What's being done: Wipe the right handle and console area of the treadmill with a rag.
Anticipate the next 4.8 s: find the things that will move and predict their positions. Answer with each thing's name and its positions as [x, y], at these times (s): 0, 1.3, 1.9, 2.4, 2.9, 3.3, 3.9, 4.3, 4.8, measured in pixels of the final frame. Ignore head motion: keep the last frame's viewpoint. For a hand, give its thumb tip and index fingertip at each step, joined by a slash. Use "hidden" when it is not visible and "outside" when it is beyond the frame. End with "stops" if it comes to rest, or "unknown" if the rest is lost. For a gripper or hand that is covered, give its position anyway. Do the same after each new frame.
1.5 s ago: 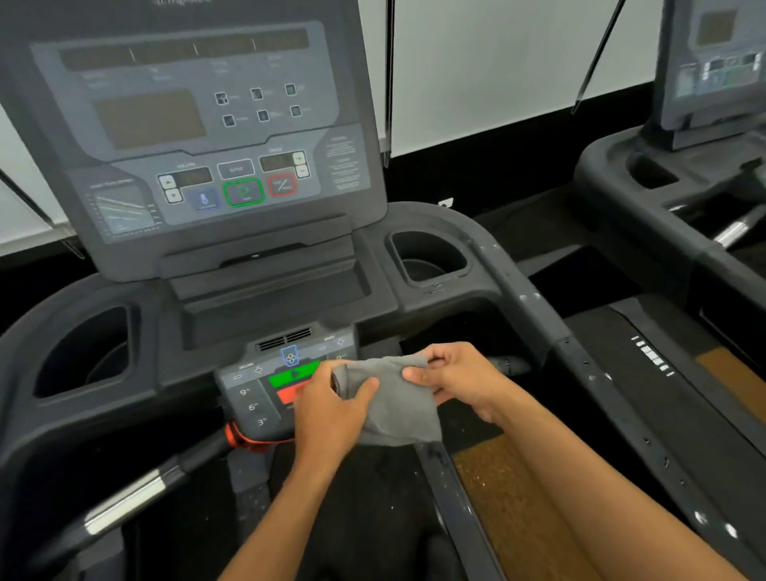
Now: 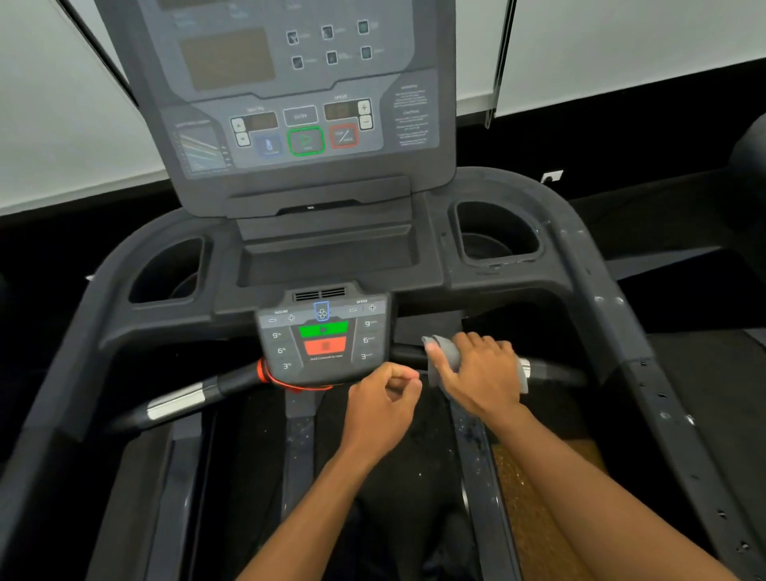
gray cleaning rag: [448, 357] [197, 251] [202, 276] [192, 278] [243, 243] [421, 284] [430, 230] [422, 209] [429, 208]
left hand: [418, 382]/[419, 382] [190, 255]/[225, 255] [180, 275]/[187, 273] [194, 272]/[199, 276] [245, 220]/[259, 224] [420, 257]/[424, 240] [437, 235]/[435, 217] [434, 230]/[439, 211] [446, 220]/[449, 206]
right hand: [438, 345]/[459, 356] [170, 240]/[179, 254] [208, 261]/[209, 257] [237, 253]/[231, 253] [255, 238]/[290, 216] [428, 279]/[442, 266] [432, 251]/[439, 231] [430, 216]/[433, 193] [439, 217]/[440, 195]

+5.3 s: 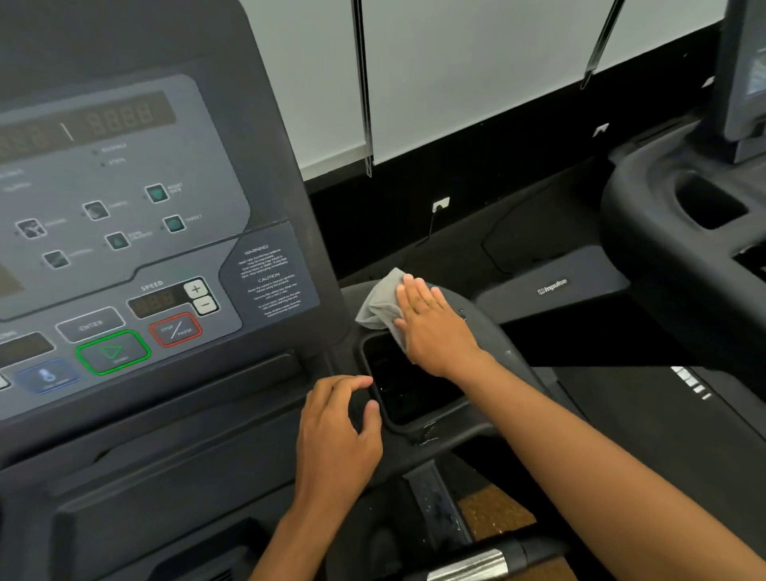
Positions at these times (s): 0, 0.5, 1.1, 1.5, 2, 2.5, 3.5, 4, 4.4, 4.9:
gray cleaning rag: [384, 304] [430, 310] [350, 312] [449, 325] [474, 402] [369, 445] [360, 360] [378, 363] [409, 405] [380, 363]
left hand: [372, 405]/[372, 381] [394, 408]/[394, 385] [370, 409]/[369, 388] [408, 393]/[411, 377] [380, 415]/[384, 399] [337, 445]/[339, 427] [355, 421]/[361, 401] [350, 403]/[356, 386] [358, 399]/[361, 381] [350, 409]/[353, 390]
right hand: [401, 316]/[404, 282] [454, 331]/[446, 295] [365, 312]/[342, 284] [478, 356]/[472, 320] [508, 426]/[491, 384] [397, 487]/[376, 443] [375, 372]/[378, 363] [399, 370]/[397, 373] [413, 384]/[409, 380] [405, 376]/[389, 360]

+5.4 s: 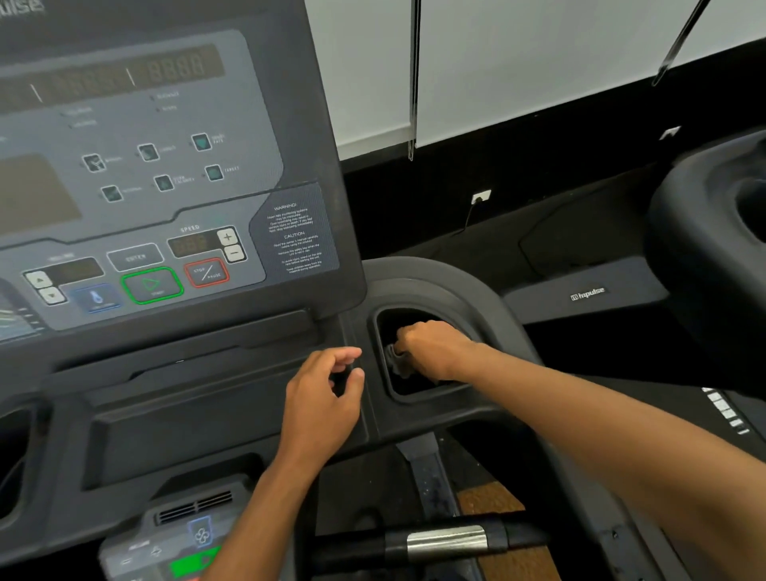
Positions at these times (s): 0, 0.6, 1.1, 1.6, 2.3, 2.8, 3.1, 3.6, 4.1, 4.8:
gray cleaning rag: [399, 359] [424, 378] [402, 369] [397, 340] [373, 322] [443, 372] [396, 295] [436, 292] [495, 370] [490, 366]
left hand: [358, 371]/[360, 352] [357, 367]/[359, 349] [355, 366]/[359, 348] [359, 367]/[363, 350] [353, 368]/[358, 353] [376, 373]/[384, 360] [377, 374]/[381, 355] [411, 372]/[418, 354] [476, 355]/[477, 360] [515, 388]/[505, 359]
right hand: [408, 356]/[404, 353] [439, 350]/[436, 352] [412, 376]/[415, 372] [383, 339]/[388, 342] [381, 343]/[375, 337] [467, 340]/[460, 352] [433, 302]/[421, 295] [468, 326]/[459, 320] [506, 377]/[511, 379] [518, 348]/[515, 342]

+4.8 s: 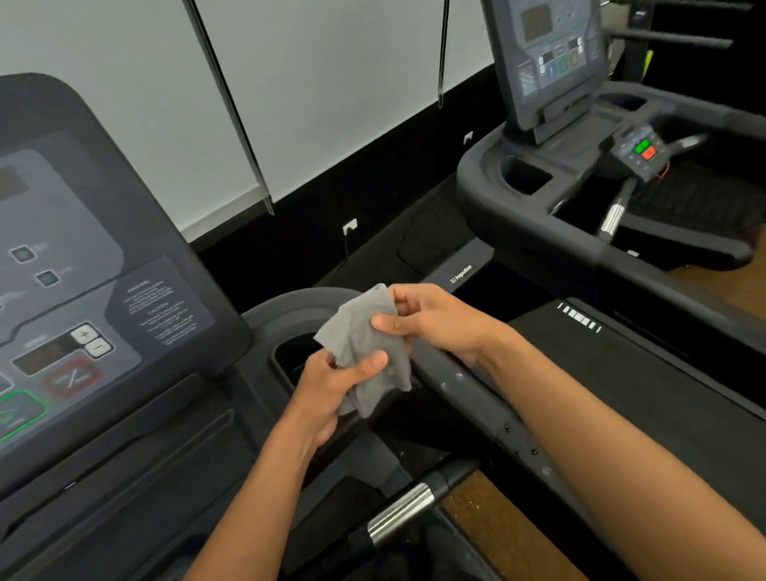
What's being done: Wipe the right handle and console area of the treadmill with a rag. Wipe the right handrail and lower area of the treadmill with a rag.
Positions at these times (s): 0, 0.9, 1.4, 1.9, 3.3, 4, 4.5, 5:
gray cleaning rag: [365, 345] [396, 322] [395, 332] [473, 405] [630, 530] [583, 511] [696, 568] [666, 570]
left hand: [384, 351]/[378, 336] [402, 334]/[385, 333] [436, 329]/[428, 339] [515, 405]/[517, 404] [663, 501]/[677, 528] [670, 519]/[649, 525] [708, 492]/[740, 530] [733, 571]/[734, 577]
right hand: [376, 321]/[378, 320] [518, 366]/[521, 369] [544, 393]/[546, 402] [550, 374]/[531, 396] outside/[751, 561] outside outside outside

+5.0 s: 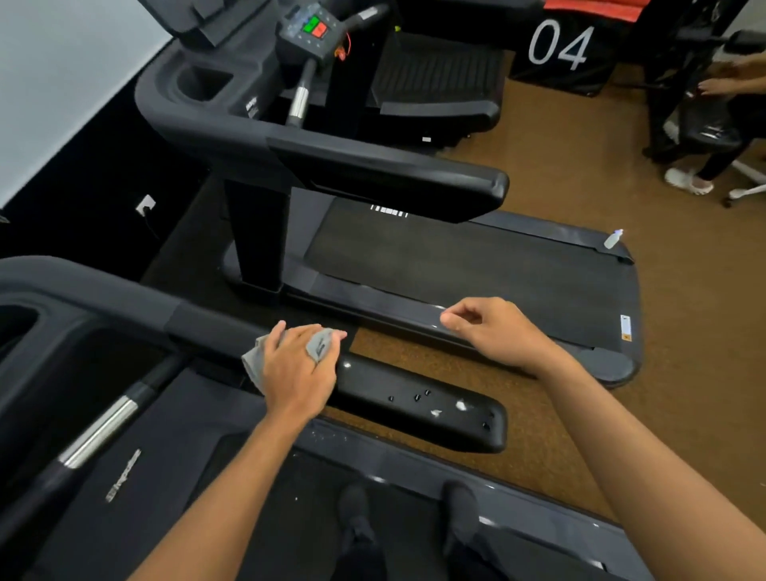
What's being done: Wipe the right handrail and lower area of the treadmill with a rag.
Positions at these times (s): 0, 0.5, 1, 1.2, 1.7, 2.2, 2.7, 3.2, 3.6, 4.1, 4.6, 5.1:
gray cleaning rag: [287, 355] [463, 413] [412, 355] [317, 341] [508, 406] [370, 383] [423, 482] [466, 439] [289, 388] [202, 387] [270, 388] [325, 415]
left hand: [329, 331]/[345, 336] [511, 391]/[514, 388] [401, 314]/[419, 324] [330, 311]/[329, 328] [525, 393]/[516, 390] [398, 364]/[385, 346] [395, 452]/[415, 444] [413, 411]/[397, 415] [270, 380]/[268, 389] [195, 362]/[225, 343] [205, 369]/[231, 361] [316, 397]/[307, 394]
right hand: [444, 315]/[442, 321] [486, 343]/[482, 347] [520, 326]/[506, 332] [514, 342]/[490, 345] [475, 330]/[460, 334] [482, 348]/[474, 353] [434, 345]/[428, 353] [378, 358]/[375, 337] [347, 350]/[348, 329] [294, 327]/[299, 314] [291, 330]/[295, 316] [326, 338]/[324, 332]

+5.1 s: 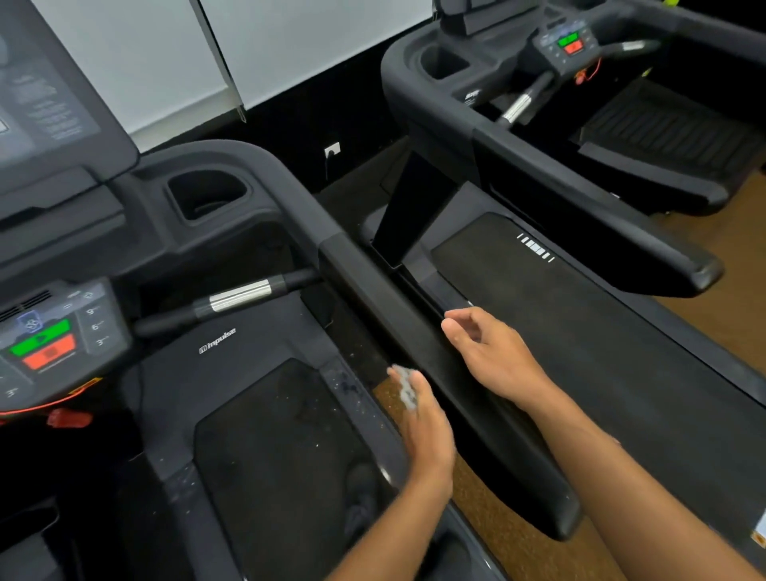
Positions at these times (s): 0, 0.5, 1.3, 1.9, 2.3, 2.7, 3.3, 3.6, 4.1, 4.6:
gray cleaning rag: [406, 387] [550, 467] [478, 350] [317, 177] [320, 222] [300, 209] [301, 215] [307, 247] [135, 282] [9, 275]
left hand: [409, 367]/[397, 360] [539, 400]/[556, 421] [450, 316]/[448, 308] [243, 235]/[259, 239] [233, 225]/[256, 235] [218, 243]/[246, 252] [239, 246]/[266, 253] [227, 248]/[255, 256] [121, 290]/[124, 283] outside
right hand: [447, 322]/[444, 316] [605, 438]/[490, 382] [465, 354]/[452, 377] [301, 175]/[309, 193] [299, 248]/[306, 220] [288, 250]/[278, 227] [295, 253]/[286, 237] [285, 278]/[294, 288] [100, 234]/[111, 257] [24, 259]/[45, 256]

